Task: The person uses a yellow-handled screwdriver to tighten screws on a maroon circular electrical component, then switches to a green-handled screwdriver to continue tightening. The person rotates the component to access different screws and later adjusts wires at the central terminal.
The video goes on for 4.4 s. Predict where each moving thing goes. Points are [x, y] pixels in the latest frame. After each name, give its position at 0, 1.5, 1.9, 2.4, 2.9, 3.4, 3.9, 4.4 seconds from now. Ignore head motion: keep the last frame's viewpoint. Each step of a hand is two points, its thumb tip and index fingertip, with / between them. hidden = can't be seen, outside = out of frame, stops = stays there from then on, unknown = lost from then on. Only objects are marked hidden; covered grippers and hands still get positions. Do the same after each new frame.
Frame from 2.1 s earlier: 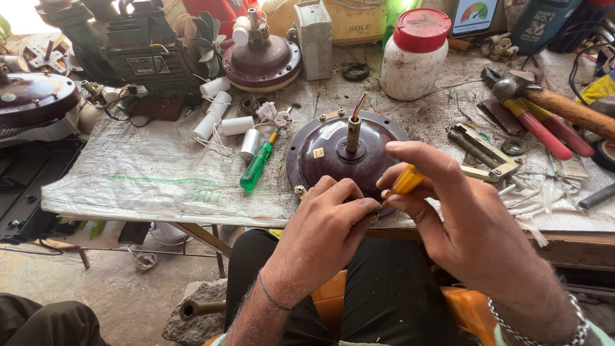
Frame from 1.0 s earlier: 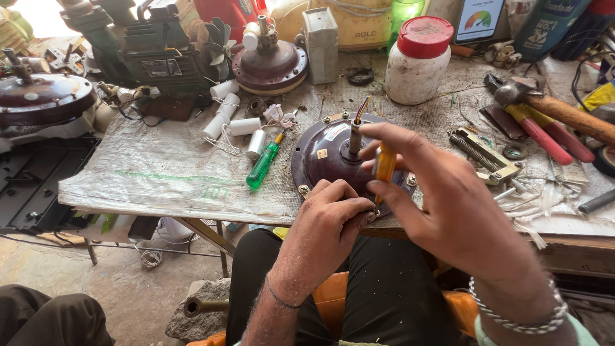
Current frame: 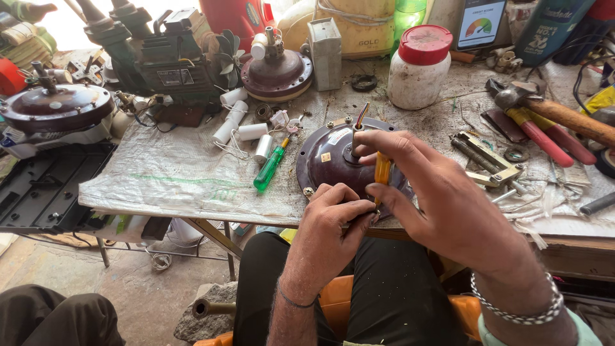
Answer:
yellow-handled screwdriver: [382, 173] [392, 174] [385, 176] [393, 184] [382, 177] [391, 174] [404, 172] [396, 183]
small metal screw: [377, 211] [380, 213] [379, 212] [380, 214] [379, 213] [382, 214] [374, 206] [366, 198]
left hand: [370, 219]/[374, 204] [382, 220]/[377, 209] [373, 221]/[376, 203] [374, 221]/[378, 207] [376, 222]/[379, 207] [383, 224]/[379, 204] [375, 207]/[372, 198] [367, 202]/[365, 192]
right hand: [372, 194]/[363, 140] [383, 196]/[376, 143] [382, 192]/[365, 140] [394, 201]/[383, 167] [373, 196]/[362, 138] [378, 194]/[376, 143] [390, 186]/[401, 150] [391, 205]/[394, 171]

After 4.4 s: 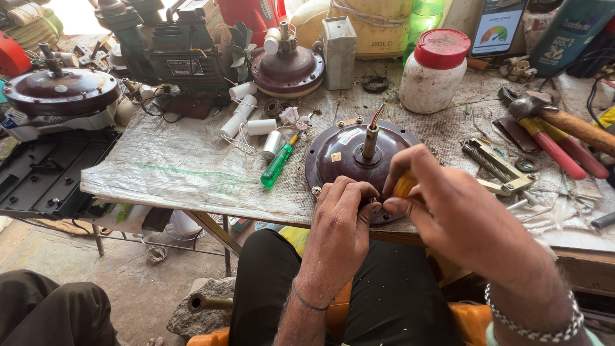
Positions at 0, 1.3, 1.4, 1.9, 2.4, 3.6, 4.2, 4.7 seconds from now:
yellow-handled screwdriver: [404, 186] [386, 185] [393, 182] [405, 188] [452, 182] [397, 177] [398, 178] [401, 180]
small metal screw: [373, 200] [366, 202] [368, 203] [374, 210] hidden [384, 216] stops
left hand: [373, 204]/[372, 194] [368, 206]/[368, 194] [369, 209]/[370, 196] [369, 215]/[378, 202] [378, 225]/[393, 210] [382, 225]/[381, 206] stops
right hand: [397, 208]/[402, 175] [388, 206]/[373, 155] [401, 202]/[384, 157] [401, 207]/[399, 166] [446, 199]/[462, 159] [379, 201]/[386, 134] [380, 198]/[382, 134] [383, 199]/[384, 142]

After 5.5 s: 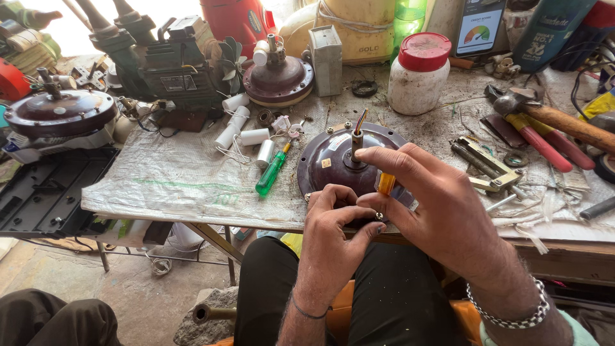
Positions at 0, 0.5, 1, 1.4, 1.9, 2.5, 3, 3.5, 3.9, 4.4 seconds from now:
yellow-handled screwdriver: [386, 185] [393, 186] [383, 178] [383, 180] [383, 181] [386, 183] [383, 188] [380, 184] [384, 182] [399, 182]
left hand: [381, 229]/[375, 214] [378, 228]/[375, 216] [374, 230]/[373, 215] [373, 229]/[373, 212] [373, 230]/[371, 212] [374, 234]/[372, 213] [377, 233]/[374, 212] [377, 232]/[371, 209] [381, 225]/[377, 212] [391, 220]/[386, 205]
right hand: [372, 201]/[363, 148] [396, 201]/[379, 167] [378, 196]/[363, 145] [374, 197]/[363, 147] [369, 201]/[366, 145] [369, 202]/[370, 141] [374, 207]/[357, 158] [375, 203]/[360, 157] [377, 201]/[367, 152] [392, 197]/[381, 150]

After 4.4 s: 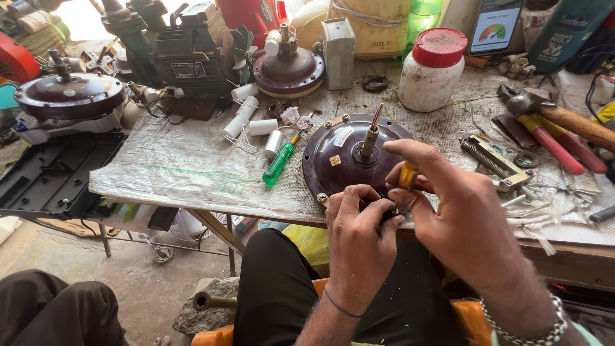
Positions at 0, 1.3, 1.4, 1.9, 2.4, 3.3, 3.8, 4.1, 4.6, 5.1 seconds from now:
yellow-handled screwdriver: [406, 178] hidden hidden [419, 201] [454, 172] [396, 160] [380, 169] [374, 176] stops
small metal screw: [395, 210] hidden hidden [400, 130] stops
left hand: [396, 217]/[392, 201] [330, 98]/[328, 88] [332, 107]/[331, 95] [344, 204]/[345, 196] [369, 217]/[374, 211] [374, 221]/[350, 173] [373, 220]/[350, 173] [371, 219]/[348, 174] [374, 224]/[346, 172] [374, 223]/[349, 173]
right hand: [399, 193]/[390, 145] [339, 226]/[337, 204] [346, 224]/[340, 208] [434, 208]/[409, 201] [433, 175]/[421, 157] [384, 179]/[389, 131] [374, 191]/[362, 142] [367, 196]/[354, 139] [370, 191]/[355, 145] [373, 195]/[354, 148]

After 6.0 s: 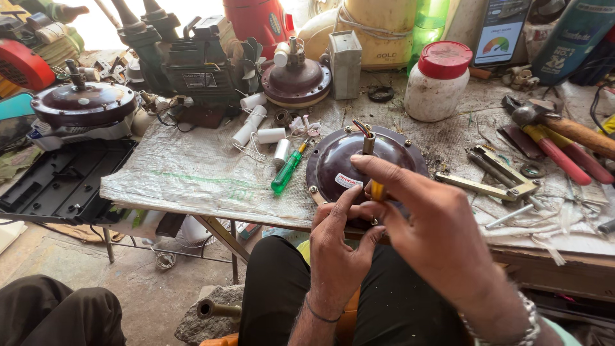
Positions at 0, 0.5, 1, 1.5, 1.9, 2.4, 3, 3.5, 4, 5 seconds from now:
yellow-handled screwdriver: [378, 191] [374, 188] [386, 187] [434, 164] [414, 167] [454, 171] [470, 168] [468, 170] [412, 205] [455, 181]
maroon circular fan motor: [366, 176] [364, 175] [364, 175] [363, 174] [382, 176] stops
small metal screw: [375, 222] [377, 222] [379, 221] [435, 199] stops
small metal screw: hidden hidden hidden hidden hidden hidden hidden hidden [365, 196] [329, 186]
left hand: [378, 230]/[358, 185] [378, 230]/[360, 187] [385, 231]/[361, 189] [353, 213]/[308, 180] [354, 210]/[327, 186] [313, 102]/[314, 106] [315, 97]/[318, 101] [306, 103]/[308, 98] [349, 205]/[358, 191] [329, 193]/[328, 181]
right hand: [371, 207]/[359, 157] [362, 204]/[358, 149] [380, 206]/[363, 155] [411, 178]/[407, 127] [386, 176]/[406, 149] [414, 182]/[436, 147] [423, 182]/[454, 143] [419, 184]/[445, 149] [374, 208]/[371, 189] [417, 195]/[425, 166]

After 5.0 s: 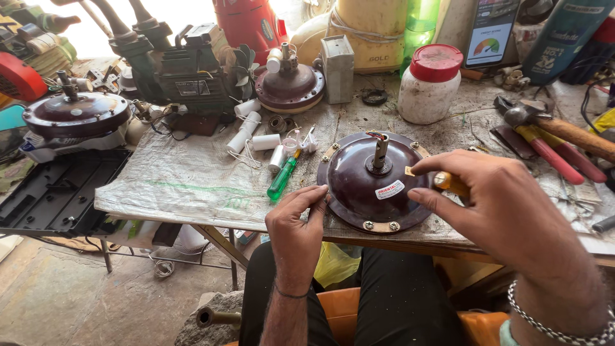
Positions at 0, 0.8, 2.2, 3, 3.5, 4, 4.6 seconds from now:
yellow-handled screwdriver: [451, 184] [446, 170] [392, 178] [397, 178] [397, 184] [390, 190] [378, 200]
small metal screw: [326, 190] [353, 218] [376, 218] [374, 220] stops
left hand: [326, 198]/[324, 185] [349, 222]/[349, 217] [380, 223]/[362, 198] [383, 230]/[374, 213] [377, 229]/[372, 216] [374, 228]/[371, 217] [370, 228]/[367, 216]
right hand: [413, 198]/[420, 169] [417, 201]/[438, 148] [385, 192]/[383, 146] [382, 192]/[388, 150] [390, 201]/[386, 161] [381, 209]/[374, 168] [383, 215]/[359, 182]

